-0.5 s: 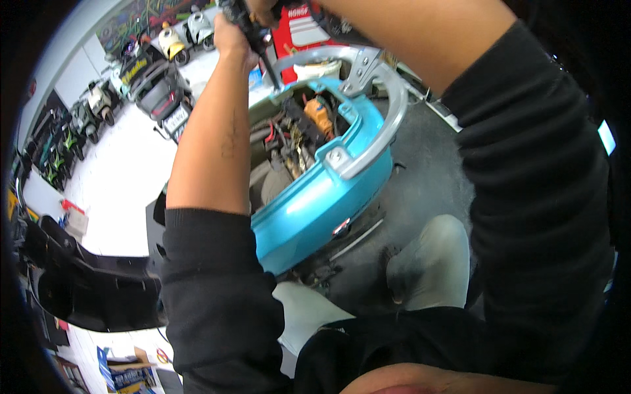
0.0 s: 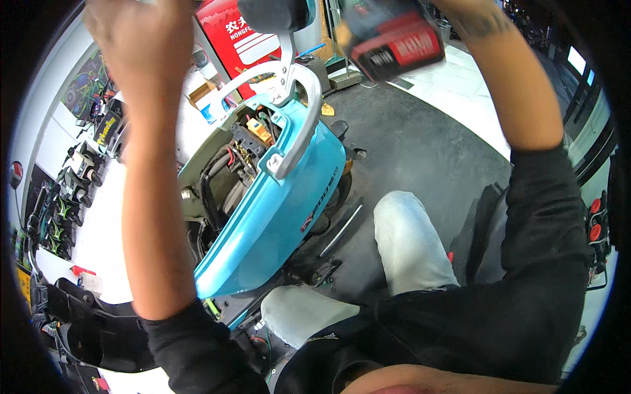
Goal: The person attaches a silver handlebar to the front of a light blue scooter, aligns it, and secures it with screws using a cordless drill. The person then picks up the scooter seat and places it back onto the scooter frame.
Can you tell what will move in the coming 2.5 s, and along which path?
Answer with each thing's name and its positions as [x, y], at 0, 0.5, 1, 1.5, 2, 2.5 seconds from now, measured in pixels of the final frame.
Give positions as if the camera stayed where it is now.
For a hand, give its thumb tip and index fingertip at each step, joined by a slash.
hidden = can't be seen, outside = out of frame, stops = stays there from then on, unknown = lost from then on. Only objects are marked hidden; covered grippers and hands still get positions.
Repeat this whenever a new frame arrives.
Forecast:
black and red cordless drill: [385, 25] [449, 164] [445, 208] [451, 219] [428, 211] [440, 197]
left hand: outside [314, 116]/[289, 117] [310, 127]/[284, 142] [296, 119]/[286, 136] [294, 128]/[273, 121] [254, 168]/[227, 137]
right hand: outside [440, 156]/[445, 155] [443, 203]/[446, 202] [455, 214]/[454, 218] [428, 218]/[436, 224] [468, 197]/[471, 193]

